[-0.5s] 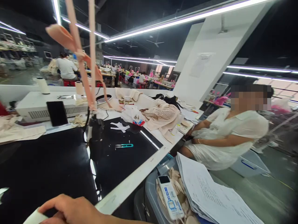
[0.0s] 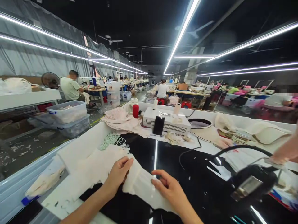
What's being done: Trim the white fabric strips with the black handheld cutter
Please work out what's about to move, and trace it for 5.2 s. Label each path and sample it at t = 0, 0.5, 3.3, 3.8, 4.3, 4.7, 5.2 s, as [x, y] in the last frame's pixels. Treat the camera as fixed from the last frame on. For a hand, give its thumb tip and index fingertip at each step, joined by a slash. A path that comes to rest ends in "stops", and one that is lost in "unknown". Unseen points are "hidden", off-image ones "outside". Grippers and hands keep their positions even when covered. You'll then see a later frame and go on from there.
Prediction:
white fabric piece: [145, 185] [157, 154] stops
white fabric piece: hidden hidden [142, 210] [139, 191] [137, 177] [143, 186] [144, 188]
left hand: [136, 158]/[128, 168] [143, 141]/[142, 143] unknown
right hand: [152, 180]/[151, 177] [168, 149]/[169, 147] outside/[145, 217] unknown

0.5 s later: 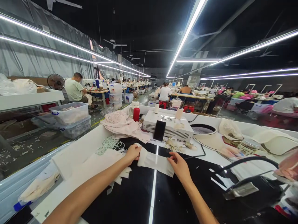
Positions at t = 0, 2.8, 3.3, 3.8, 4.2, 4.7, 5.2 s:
white fabric piece: hidden outside [135, 205] [134, 188] [140, 197] [141, 199] [141, 200]
right hand: [168, 156]/[169, 154] outside unknown

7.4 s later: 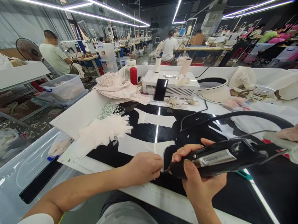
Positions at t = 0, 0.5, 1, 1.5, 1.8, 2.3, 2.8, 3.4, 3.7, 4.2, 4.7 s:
black handheld cutter: [217, 160] [215, 157] [218, 162] [212, 157] [209, 156] [209, 157] [209, 157] [205, 157] [205, 157] [205, 155] [204, 154]
left hand: [158, 168]/[157, 171] [159, 170]/[158, 172] [158, 169]/[159, 173] [158, 168]/[160, 170] [160, 167]/[161, 169] [160, 163]/[160, 163] [156, 164]/[162, 168] stops
right hand: [181, 156]/[202, 141] [183, 154]/[202, 141] [183, 157]/[203, 144] [180, 153]/[200, 141] [178, 154]/[197, 141] stops

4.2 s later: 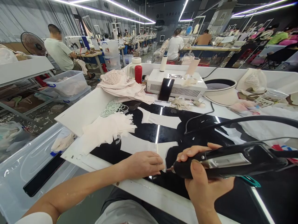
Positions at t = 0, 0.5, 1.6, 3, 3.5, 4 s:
black handheld cutter: [226, 162] [225, 161] [265, 160] [253, 157] [252, 156] [249, 155]
white fabric piece: [146, 147] [146, 147] [145, 158] [142, 155] stops
left hand: [161, 173]/[164, 168] [162, 173]/[165, 168] [160, 183]/[162, 179] [172, 172]/[176, 167] stops
right hand: [189, 155]/[209, 146] [189, 154]/[207, 146] [218, 148]/[244, 143] [212, 147]/[236, 142] [211, 147]/[235, 142] [210, 146]/[233, 141]

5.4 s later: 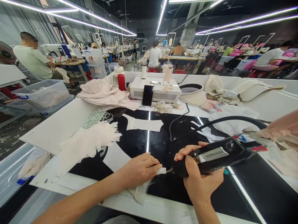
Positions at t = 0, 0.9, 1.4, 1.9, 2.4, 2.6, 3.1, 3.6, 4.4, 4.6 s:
black handheld cutter: [212, 158] [214, 160] [213, 159] [208, 157] [200, 153] [198, 152] [204, 153] [203, 159] [208, 161] [208, 161]
left hand: [157, 173]/[161, 168] [153, 172]/[158, 173] [154, 175]/[157, 176] stops
right hand: [184, 152]/[200, 145] [184, 155]/[201, 147] [184, 153]/[200, 145] [181, 152]/[197, 145] [175, 150]/[190, 142] [173, 148]/[187, 142] [179, 148]/[194, 142] [175, 154]/[189, 146] [181, 156]/[195, 148] [180, 155]/[195, 148]

